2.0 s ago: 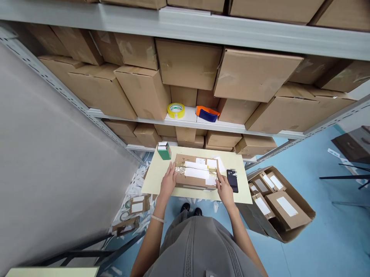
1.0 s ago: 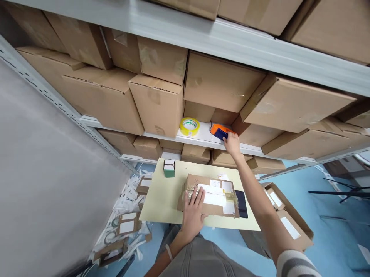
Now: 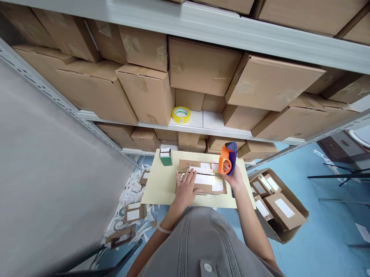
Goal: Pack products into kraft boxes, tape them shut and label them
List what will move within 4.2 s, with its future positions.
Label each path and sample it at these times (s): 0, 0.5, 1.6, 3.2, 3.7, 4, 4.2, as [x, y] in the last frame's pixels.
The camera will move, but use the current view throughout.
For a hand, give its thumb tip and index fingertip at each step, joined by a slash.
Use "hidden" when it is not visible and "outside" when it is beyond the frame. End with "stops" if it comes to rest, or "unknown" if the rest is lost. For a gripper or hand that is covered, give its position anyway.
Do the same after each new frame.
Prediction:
orange and blue tape dispenser: [228, 158] [223, 170] [211, 116] [215, 120] stops
yellow tape roll: [181, 115] [181, 115] [186, 124] [248, 167] [255, 162] [253, 160] [250, 159]
left hand: [198, 187]/[197, 171] [191, 160]/[194, 152] [186, 130]/[184, 125] [262, 181]/[252, 150] [254, 180]/[251, 155] [253, 179]/[251, 153] [257, 183]/[253, 150]
right hand: [227, 157]/[230, 166] [224, 170]/[223, 167] [214, 122]/[214, 119] unknown

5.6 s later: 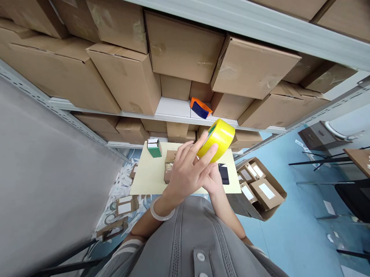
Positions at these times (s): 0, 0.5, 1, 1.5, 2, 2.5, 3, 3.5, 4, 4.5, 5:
yellow tape roll: [216, 141] [208, 149] [197, 166] [200, 159] [203, 158] [205, 155] [204, 155] [202, 154] [200, 151] stops
left hand: [212, 163]/[220, 148] [194, 170]/[193, 149] [182, 177]/[194, 169] [193, 175]/[197, 166] [204, 175]/[203, 165] [198, 168]/[207, 164] [199, 169]/[206, 163] [193, 164]/[202, 161] [189, 162]/[195, 162] [191, 162]/[198, 157] [188, 160]/[197, 156]
right hand: [209, 147]/[200, 142] [223, 157]/[208, 144] [207, 170]/[212, 149] [214, 169]/[213, 145] [218, 162]/[211, 144] [217, 159]/[209, 143] [219, 162]/[213, 142] [216, 163]/[214, 143] [214, 161]/[214, 140] [214, 162]/[215, 140] [216, 163]/[218, 140]

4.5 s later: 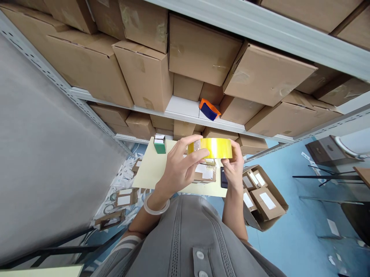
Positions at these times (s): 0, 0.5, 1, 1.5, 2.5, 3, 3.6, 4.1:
yellow tape roll: [210, 148] [212, 148] [215, 149] [217, 150] [217, 157] [227, 155] [239, 164] [236, 169]
left hand: [200, 158]/[208, 154] [198, 156]/[208, 153] [197, 157]/[205, 153] [198, 158]/[202, 159] [194, 161]/[193, 153] [214, 175]/[209, 152] [229, 169]/[235, 163] [225, 171]/[224, 175]
right hand: [222, 161]/[224, 141] [224, 162]/[227, 141] [227, 164]/[231, 143] [228, 168]/[232, 144] [216, 173]/[230, 154] [246, 163]/[236, 147] [263, 171]/[239, 150] [260, 177]/[243, 158]

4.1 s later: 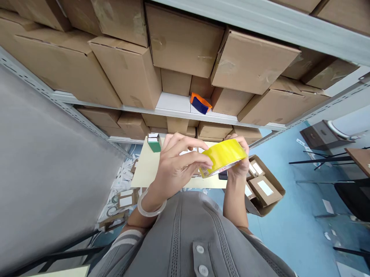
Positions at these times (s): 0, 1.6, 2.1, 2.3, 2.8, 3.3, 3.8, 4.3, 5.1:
yellow tape roll: [223, 158] [229, 166] [227, 164] [227, 164] [234, 163] [237, 165] [232, 161] [233, 160] [233, 163]
left hand: [210, 160]/[210, 164] [232, 185]/[240, 163] [231, 185]/[230, 177] [228, 181]/[229, 169] [214, 164]/[221, 162] [215, 160]/[224, 158] [209, 152]/[214, 153] [208, 148]/[214, 152] [207, 150]/[213, 157]

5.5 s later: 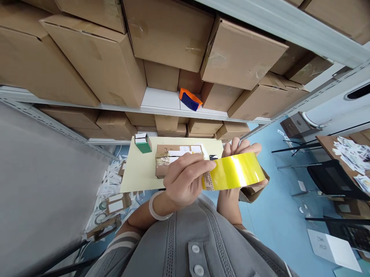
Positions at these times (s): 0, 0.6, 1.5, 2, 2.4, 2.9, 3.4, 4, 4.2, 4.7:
yellow tape roll: [233, 172] [232, 169] [235, 170] [234, 169] [234, 170] [232, 170] [230, 167] stops
left hand: [205, 161]/[214, 165] [203, 158]/[212, 163] [208, 159]/[216, 163] [206, 158]/[216, 161] [205, 160]/[214, 165] [213, 158]/[216, 160] [212, 154]/[213, 159] [205, 150]/[209, 160] [204, 151]/[208, 158] [210, 158]/[215, 158]
right hand: [265, 182]/[245, 161] [264, 180]/[245, 160] [265, 182]/[246, 161] [264, 179]/[244, 159] [266, 181]/[247, 160] [266, 177]/[246, 159] [261, 178]/[244, 157] [257, 171]/[240, 157] [256, 170]/[241, 157] [261, 172]/[244, 157]

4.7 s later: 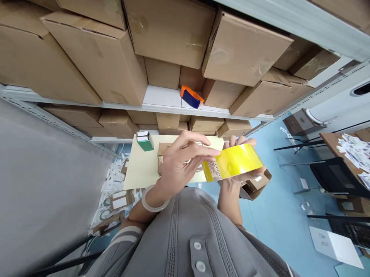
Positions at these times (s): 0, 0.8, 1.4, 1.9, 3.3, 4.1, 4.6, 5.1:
yellow tape roll: [232, 162] [224, 143] [222, 144] [229, 150] [238, 161] [238, 159] [245, 166] [242, 164]
left hand: [212, 154]/[218, 154] [207, 132]/[210, 133] [202, 138]/[203, 127] [211, 146]/[213, 142] [213, 158]/[215, 156] [217, 154]/[223, 152] [225, 159]/[223, 162] [228, 161]/[220, 163]
right hand: [264, 168]/[246, 154] [248, 142]/[236, 140] [244, 148]/[235, 141] [252, 157]/[243, 147] [255, 178]/[252, 160] [253, 168]/[255, 165] [257, 181]/[263, 176] [257, 168]/[258, 169]

